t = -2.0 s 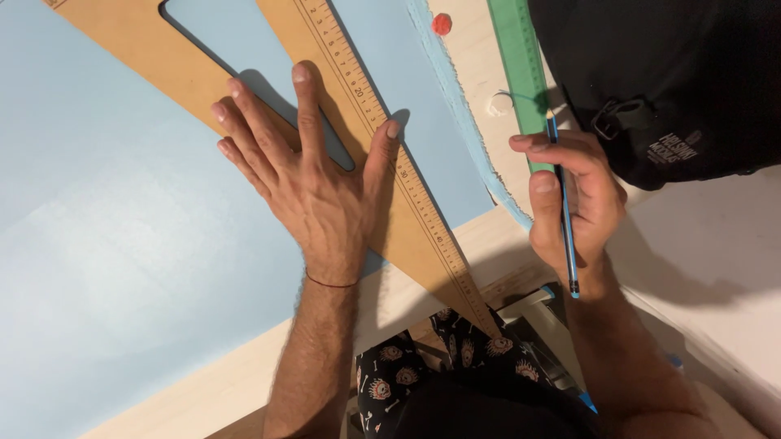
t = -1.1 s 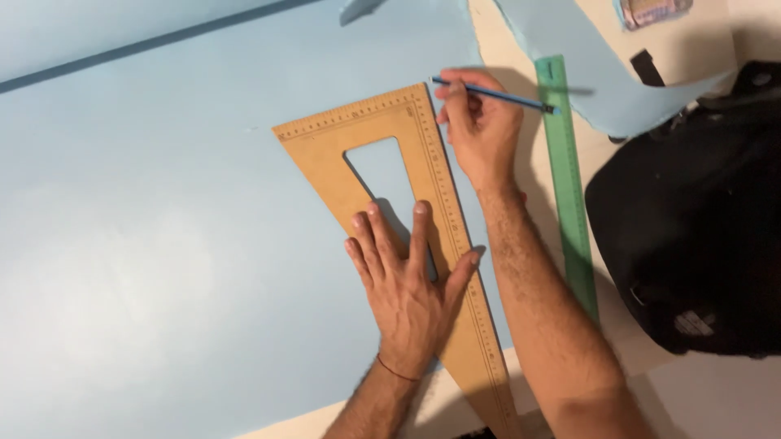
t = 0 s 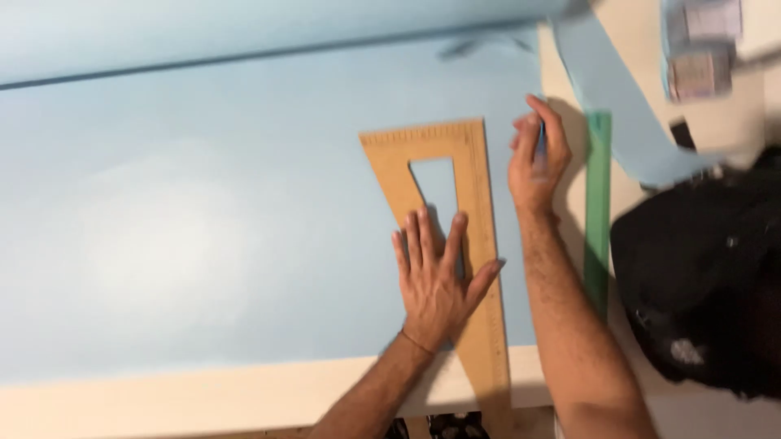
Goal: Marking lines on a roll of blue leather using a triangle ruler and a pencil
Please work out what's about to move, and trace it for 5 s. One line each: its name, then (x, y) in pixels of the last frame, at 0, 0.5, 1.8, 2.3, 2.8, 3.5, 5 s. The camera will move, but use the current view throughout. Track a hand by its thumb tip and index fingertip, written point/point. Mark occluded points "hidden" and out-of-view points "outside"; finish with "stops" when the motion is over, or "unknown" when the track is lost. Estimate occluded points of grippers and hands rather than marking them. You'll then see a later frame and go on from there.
wooden triangle ruler: (473, 293) (625, 341) (458, 135) (487, 163) (484, 167) stops
blue pencil: (541, 146) outside (609, 165) (578, 198) (570, 207) (570, 199) (571, 199)
left hand: (500, 269)/(456, 219) (639, 367)/(534, 313) (385, 244)/(350, 205) (403, 225)/(350, 177) (405, 223)/(351, 183) (407, 229)/(351, 195) (402, 230)/(346, 194)
right hand: (531, 123)/(528, 105) outside (571, 185)/(584, 137) (546, 203)/(569, 172) (543, 209)/(568, 181) (541, 208)/(570, 179) (536, 212)/(568, 185)

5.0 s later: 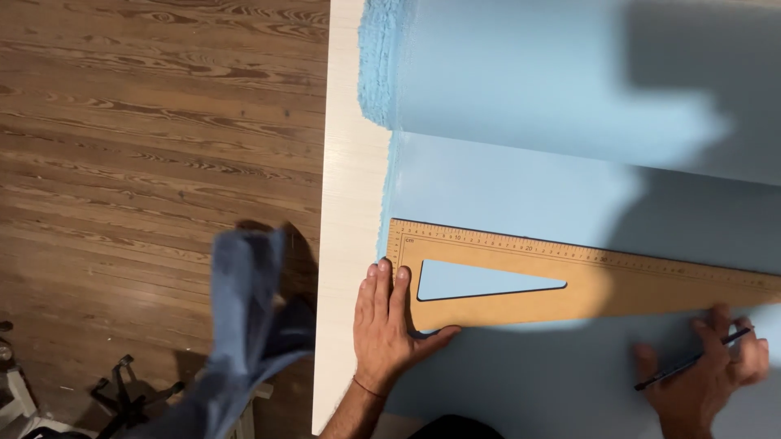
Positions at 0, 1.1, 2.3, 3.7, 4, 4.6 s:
wooden triangle ruler: (588, 283) (586, 279) (613, 282) (591, 285) (589, 281) (601, 278)
blue pencil: (696, 357) (483, 215) (779, 280) outside outside outside
left hand: (458, 328)/(399, 271) (460, 318)/(411, 267) (481, 324)/(438, 275) (479, 316)/(447, 262) (483, 316)/(458, 262) (485, 315)/(447, 262)
right hand: (637, 352)/(697, 326) (452, 219)/(445, 217) (743, 275)/(722, 272) outside outside outside

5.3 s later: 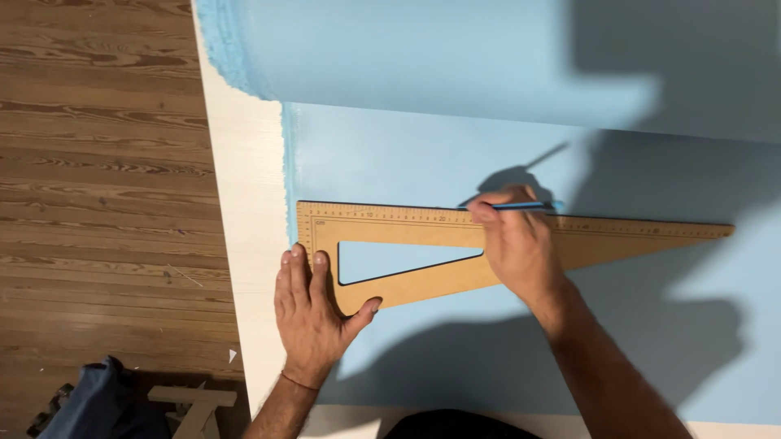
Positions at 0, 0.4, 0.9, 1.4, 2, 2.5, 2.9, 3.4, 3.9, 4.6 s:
wooden triangle ruler: (506, 250) (500, 248) (479, 253) (477, 245) (503, 271) (505, 266) (506, 264) (509, 263) stops
blue pencil: (512, 206) (543, 202) (384, 173) (439, 160) (574, 312) (582, 302) (583, 307) (582, 308) (650, 267) (642, 239)
left hand: (379, 301)/(318, 255) (379, 299)/(317, 253) (376, 303)/(314, 255) (366, 298)/(303, 251) (383, 324)/(327, 276) (382, 320)/(329, 274) (382, 316)/(328, 269) stops
right hand: (491, 209)/(480, 214) (510, 203)/(500, 214) (361, 193)/(360, 195) (422, 181)/(420, 185) (557, 310)/(552, 305) (548, 300)/(561, 300) (549, 300)/(559, 304) (550, 307)/(563, 303) (626, 248)/(626, 230) (600, 232)/(587, 237)

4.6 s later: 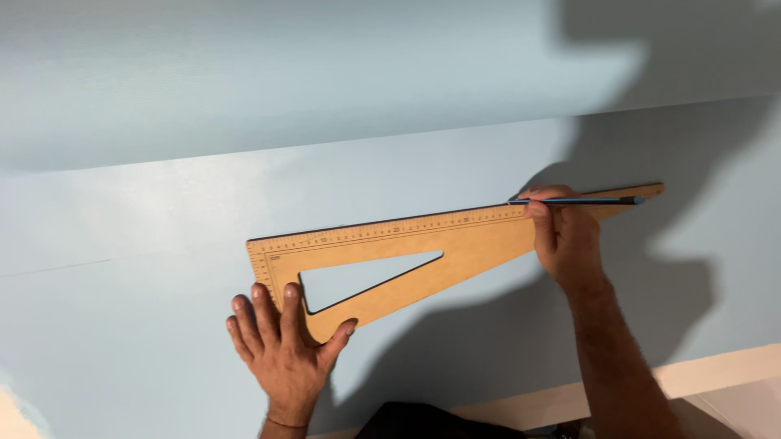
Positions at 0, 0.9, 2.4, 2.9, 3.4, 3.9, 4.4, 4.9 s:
wooden triangle ruler: (464, 245) (446, 255) (461, 248) (467, 256) (465, 249) (466, 248) (459, 263) (427, 276)
blue pencil: (576, 201) (384, 222) (601, 265) (583, 258) (576, 201) (471, 231) (491, 305) (483, 316)
left hand: (354, 325)/(285, 289) (352, 322)/(285, 288) (354, 326)/(290, 292) (354, 333)/(289, 298) (356, 328)/(291, 291) (355, 330)/(289, 294) (351, 343)/(286, 304) (320, 360)/(251, 321)
right hand: (537, 202)/(528, 208) (354, 228)/(351, 221) (593, 244)/(586, 230) (568, 256)/(574, 232) (545, 198)/(531, 199) (448, 228)/(443, 221) (469, 294)/(474, 277) (462, 305)/(472, 289)

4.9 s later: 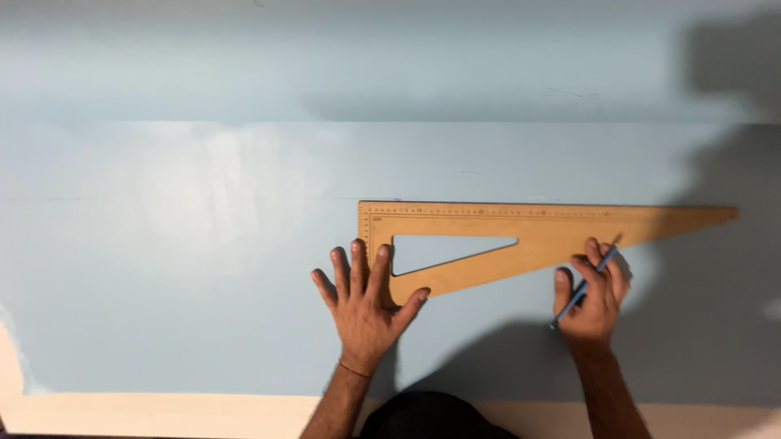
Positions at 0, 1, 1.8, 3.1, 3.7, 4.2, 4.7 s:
wooden triangle ruler: (538, 238) (550, 237) (556, 235) (539, 236) (541, 238) stops
blue pencil: (585, 285) (599, 286) (667, 219) (473, 221) (552, 242) (589, 295) (583, 287)
right hand: (564, 272)/(577, 260) (578, 275)/(588, 263) (626, 210)/(617, 208) (449, 211)/(448, 203) (520, 225)/(517, 214) (566, 280)/(592, 272) (565, 275)/(584, 267)

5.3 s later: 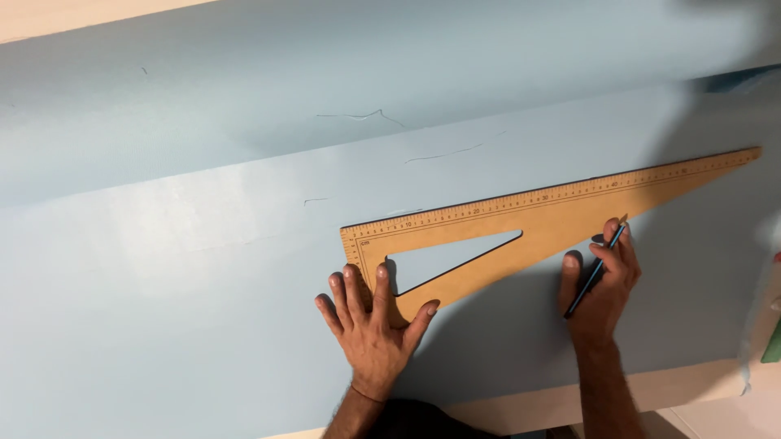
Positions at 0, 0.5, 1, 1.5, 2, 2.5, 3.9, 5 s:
wooden triangle ruler: (543, 224) (553, 222) (555, 220) (555, 218) (552, 219) (555, 222) (572, 244) (565, 240)
blue pencil: (597, 268) (609, 268) (680, 231) (694, 187) (627, 186) (457, 202) (693, 272) (697, 271)
left hand: (437, 306)/(380, 270) (442, 302)/(384, 268) (442, 301)/(384, 265) (444, 299)/(386, 263) (447, 299)/(388, 263) (449, 298)/(393, 262) (465, 320)/(409, 288) (459, 318)/(395, 281)
right hand: (574, 259)/(595, 246) (584, 259)/(608, 245) (678, 212)/(677, 198) (649, 176)/(642, 171) (585, 184)/(583, 178) (432, 208)/(433, 199) (652, 261)/(690, 243) (670, 254)/(690, 250)

